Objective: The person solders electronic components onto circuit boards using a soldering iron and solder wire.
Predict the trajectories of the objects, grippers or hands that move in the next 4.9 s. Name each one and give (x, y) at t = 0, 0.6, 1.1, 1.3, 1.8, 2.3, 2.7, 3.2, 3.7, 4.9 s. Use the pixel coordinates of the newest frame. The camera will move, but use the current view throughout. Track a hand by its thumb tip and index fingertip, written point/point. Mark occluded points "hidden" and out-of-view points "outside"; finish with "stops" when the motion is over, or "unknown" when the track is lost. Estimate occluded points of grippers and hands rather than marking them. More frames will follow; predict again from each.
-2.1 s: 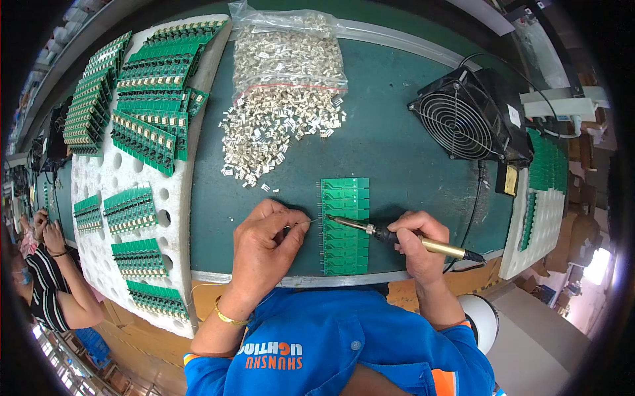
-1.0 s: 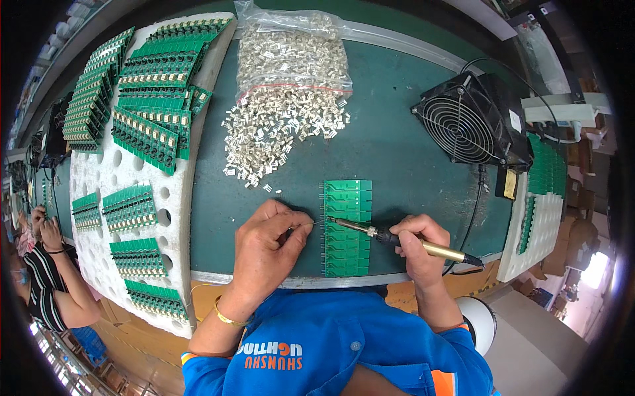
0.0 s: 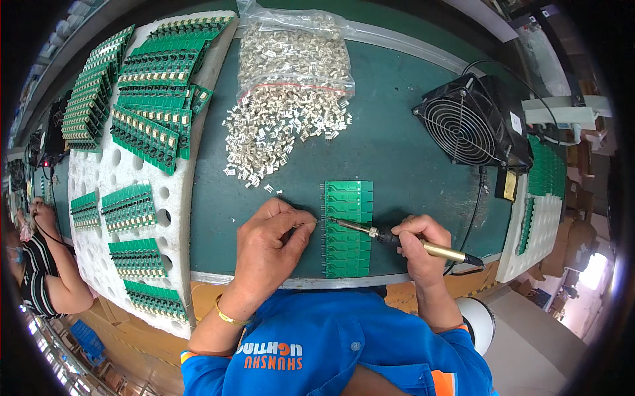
soldering iron with gold handle: (399, 240) (399, 243) (398, 243) (398, 243) (404, 244) (406, 246) (403, 248) (385, 239) (382, 235) (379, 233)
thin solder wire: (313, 223) (313, 223) (315, 222) (315, 222) (309, 223) (301, 222) (285, 224) (294, 228) (297, 227) (312, 232)
left hand: (306, 227)/(310, 219) (305, 228)/(308, 219) (308, 227)/(311, 220) (307, 226)/(310, 219) (304, 227)/(307, 220) (297, 226)/(294, 226) (289, 225)/(287, 221) (302, 230)/(305, 223) (308, 229)/(310, 227) (324, 231)/(326, 237)
right hand: (397, 234)/(395, 232) (395, 238)/(395, 235) (396, 238)/(396, 234) (396, 238)/(397, 235) (403, 238)/(401, 235) (407, 241)/(404, 237) (404, 248)/(398, 236) (366, 263)/(377, 241) (356, 257)/(371, 239) (355, 251)/(365, 240)

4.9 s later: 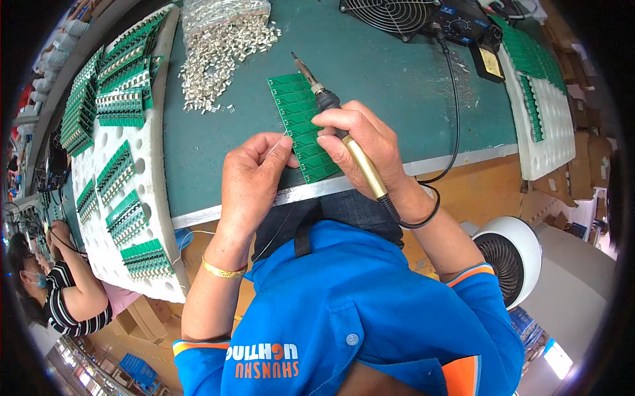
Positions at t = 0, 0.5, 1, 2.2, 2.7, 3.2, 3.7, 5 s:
soldering iron with gold handle: (334, 111) (352, 123) (364, 134) (368, 125) (353, 110) (358, 103) (353, 106) (360, 105)
thin solder wire: (277, 145) (276, 138) (274, 133) (292, 138) (287, 148) (284, 147) (283, 149) (293, 146)
green circuit board panel: (305, 129) (310, 128) (318, 126) (320, 120) (309, 109) (308, 110) (306, 109) (311, 112)
left hand: (287, 139)/(295, 149) (288, 134)/(298, 147) (284, 133)/(296, 150) (294, 139)/(306, 143) (292, 146)/(301, 140) (290, 145)/(300, 142) (290, 146)/(300, 143) (295, 149)/(304, 145)
right hand: (318, 142)/(319, 120) (334, 153)/(339, 133) (341, 166)/(346, 146) (341, 159)/(350, 136) (316, 157)/(324, 115) (328, 147)/(332, 112) (318, 157)/(326, 114) (335, 147)/(335, 114)

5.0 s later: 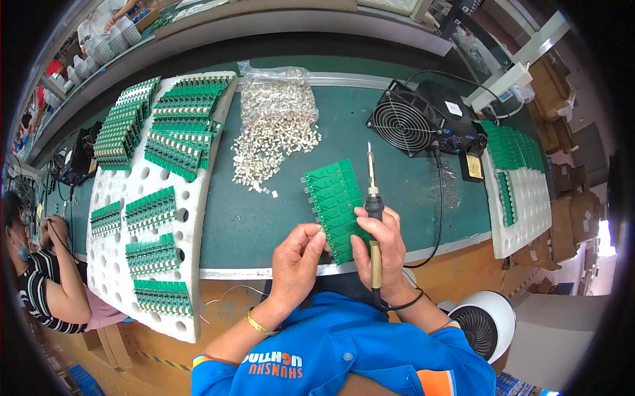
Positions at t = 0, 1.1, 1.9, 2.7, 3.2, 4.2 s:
soldering iron with gold handle: (375, 211) (382, 187) (380, 185) (377, 183) (374, 183) (406, 209)
thin solder wire: (319, 233) (330, 247) (328, 245) (328, 245) (327, 244) hidden
green circuit board panel: (336, 209) (350, 218) (347, 216) (349, 214) (347, 213) (382, 209)
left hand: (321, 235)/(327, 233) (332, 246)/(334, 244) (330, 245)/(333, 243) (330, 247)/(334, 244) (330, 244)/(332, 243) (344, 238)/(345, 231)
right hand: (351, 237)/(360, 217) (343, 221)/(368, 190) (345, 219)/(366, 189) (342, 221)/(362, 187) (342, 219)/(359, 185) (361, 261)/(403, 216)

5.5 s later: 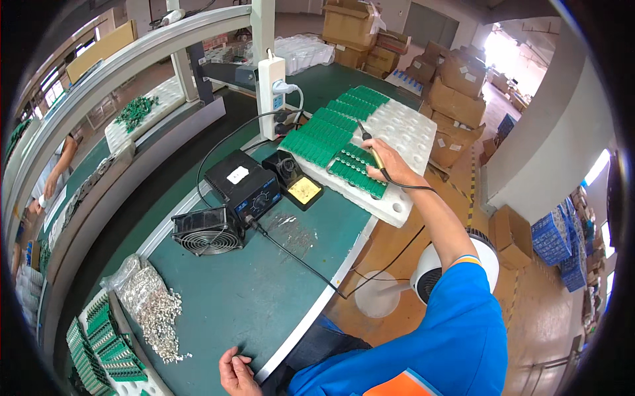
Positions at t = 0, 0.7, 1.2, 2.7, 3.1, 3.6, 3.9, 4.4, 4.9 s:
soldering iron with gold handle: (373, 150) (416, 150) (230, 351) outside (195, 326) (212, 290) (213, 291) (214, 291) (218, 293)
thin solder wire: hidden hidden outside hidden (246, 392) (249, 368) (223, 364) (223, 357) (211, 351)
green circuit board panel: outside outside outside outside (222, 370) (237, 331) (237, 331) (241, 331) (244, 332)
left hand: (235, 356)/(235, 347) (238, 378)/(243, 372) outside outside outside/(250, 389) (258, 370)/(249, 360) (227, 369)/(233, 365) (224, 364)/(233, 360) (214, 359)/(221, 355)
right hand: (369, 169)/(364, 147) (391, 133)/(390, 121) (253, 372)/(235, 366) outside (212, 338)/(200, 340) (224, 306)/(214, 302) (225, 308)/(214, 303) (226, 307)/(217, 304) (231, 309)/(219, 304)

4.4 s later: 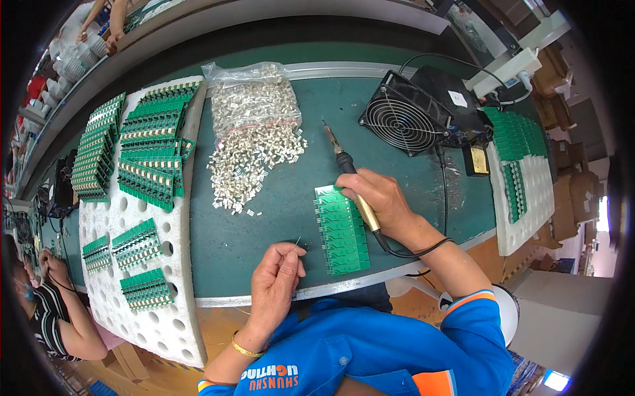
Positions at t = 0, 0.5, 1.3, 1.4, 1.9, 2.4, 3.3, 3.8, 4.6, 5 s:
soldering iron with gold handle: (348, 169) (349, 174) (374, 231) (392, 228) (400, 241) (379, 238) (372, 242) (372, 241) (371, 241) (368, 251)
thin solder wire: (297, 244) (288, 227) (347, 259) (349, 260) (294, 224) (292, 225) (291, 226) (294, 226) stops
left hand: (293, 253)/(304, 253) (286, 239)/(293, 239) (339, 266)/(338, 262) (332, 270)/(331, 266) (282, 234)/(278, 225) (282, 234)/(279, 224) (283, 235)/(280, 225) (286, 236)/(284, 226) (289, 235)/(287, 225) unknown
right hand: (344, 194)/(341, 185) (346, 199)/(343, 186) (356, 257)/(365, 247) (366, 254)/(377, 246) (425, 280)/(398, 236) (370, 246)/(376, 233) (365, 242)/(368, 231) unknown

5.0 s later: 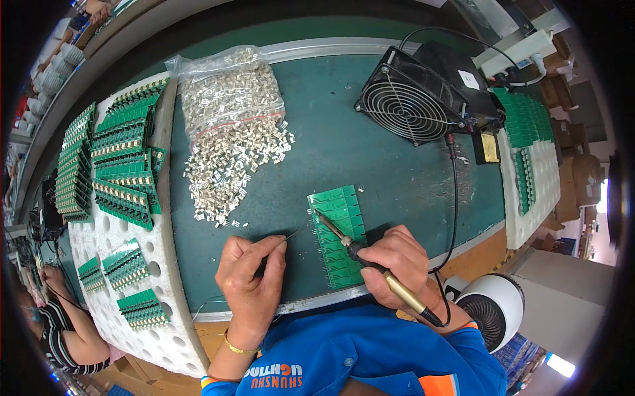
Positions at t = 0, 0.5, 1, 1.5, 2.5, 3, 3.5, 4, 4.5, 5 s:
soldering iron with gold handle: (369, 261) (368, 265) (368, 265) (374, 250) (373, 263) (374, 261) (373, 261) (371, 265) (369, 271) (364, 275)
thin solder wire: (290, 234) (292, 235) (292, 235) (288, 233) (292, 238) (295, 240) (297, 241) stops
right hand: (356, 269)/(363, 252) (352, 277)/(363, 256) (354, 279)/(364, 257) (364, 257)/(369, 241) (365, 268)/(370, 255) (366, 265)/(370, 253) (367, 264)/(370, 252) (367, 269)/(370, 256) (359, 278)/(366, 264) (352, 292)/(362, 267)

